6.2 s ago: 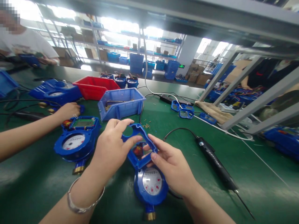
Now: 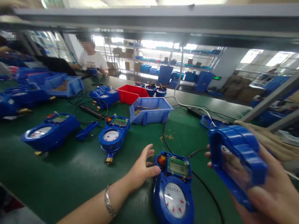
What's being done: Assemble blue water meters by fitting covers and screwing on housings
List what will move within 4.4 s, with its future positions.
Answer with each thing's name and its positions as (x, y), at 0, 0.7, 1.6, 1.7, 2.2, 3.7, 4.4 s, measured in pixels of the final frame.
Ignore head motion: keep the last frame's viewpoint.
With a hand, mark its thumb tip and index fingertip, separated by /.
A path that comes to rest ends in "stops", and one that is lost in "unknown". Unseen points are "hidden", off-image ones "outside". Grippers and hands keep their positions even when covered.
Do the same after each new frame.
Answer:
blue meter cover with clear window: (236, 165) (174, 165) (172, 168) (172, 168) (171, 167) (171, 165) hidden
blue water meter with brass fittings: (174, 189) (173, 193) (173, 196) (172, 196) (173, 195) (172, 193) (164, 189)
left hand: (160, 168)/(152, 146) (167, 188)/(160, 156) (167, 188)/(161, 156) (167, 188)/(161, 157) (167, 188)/(162, 157) (171, 168)/(164, 157) (145, 183)/(156, 168)
right hand: (241, 168)/(239, 136) (179, 179)/(175, 148) (176, 183)/(169, 151) (176, 183)/(169, 152) (177, 181)/(168, 155) (180, 152)/(173, 157) (184, 222)/(179, 186)

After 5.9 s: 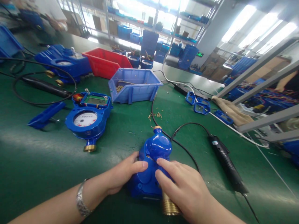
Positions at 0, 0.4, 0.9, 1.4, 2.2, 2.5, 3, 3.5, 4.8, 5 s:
blue water meter with brass fittings: (153, 167) (152, 168) (147, 162) (148, 155) (150, 157) (150, 157) (150, 156) (150, 158) (150, 156) (149, 155)
small brass screw: hidden hidden hidden hidden hidden hidden hidden hidden (169, 124) (178, 167)
left hand: (150, 163)/(152, 156) (149, 165)/(152, 155) (145, 160)/(151, 155) (141, 154)/(142, 156) (145, 154)/(148, 155) (145, 156)/(146, 158) (145, 155)/(145, 159) (146, 156)/(149, 157) (145, 156)/(149, 153) (145, 156)/(147, 151)
right hand: (165, 179)/(156, 175) (165, 180)/(156, 174) (146, 169)/(145, 168) (154, 125)/(155, 126) (161, 153)/(163, 152) (164, 132)/(163, 127) (161, 113)/(161, 117) (174, 169)/(175, 172) (168, 126)/(167, 125) (178, 167)/(176, 165)

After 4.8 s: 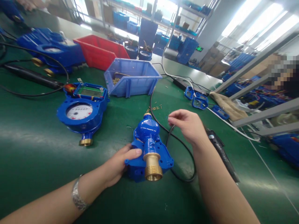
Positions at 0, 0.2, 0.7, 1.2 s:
blue water meter with brass fittings: (149, 149) (148, 149) (141, 141) (139, 138)
small brass screw: (168, 118) (177, 160) (149, 179) hidden
left hand: (144, 150)/(148, 146) (144, 149)/(146, 144) (139, 148)/(134, 140) (137, 146)/(132, 139)
right hand: (167, 120)/(166, 119) (177, 160)/(175, 158) (151, 177)/(153, 181) (147, 170)/(151, 172)

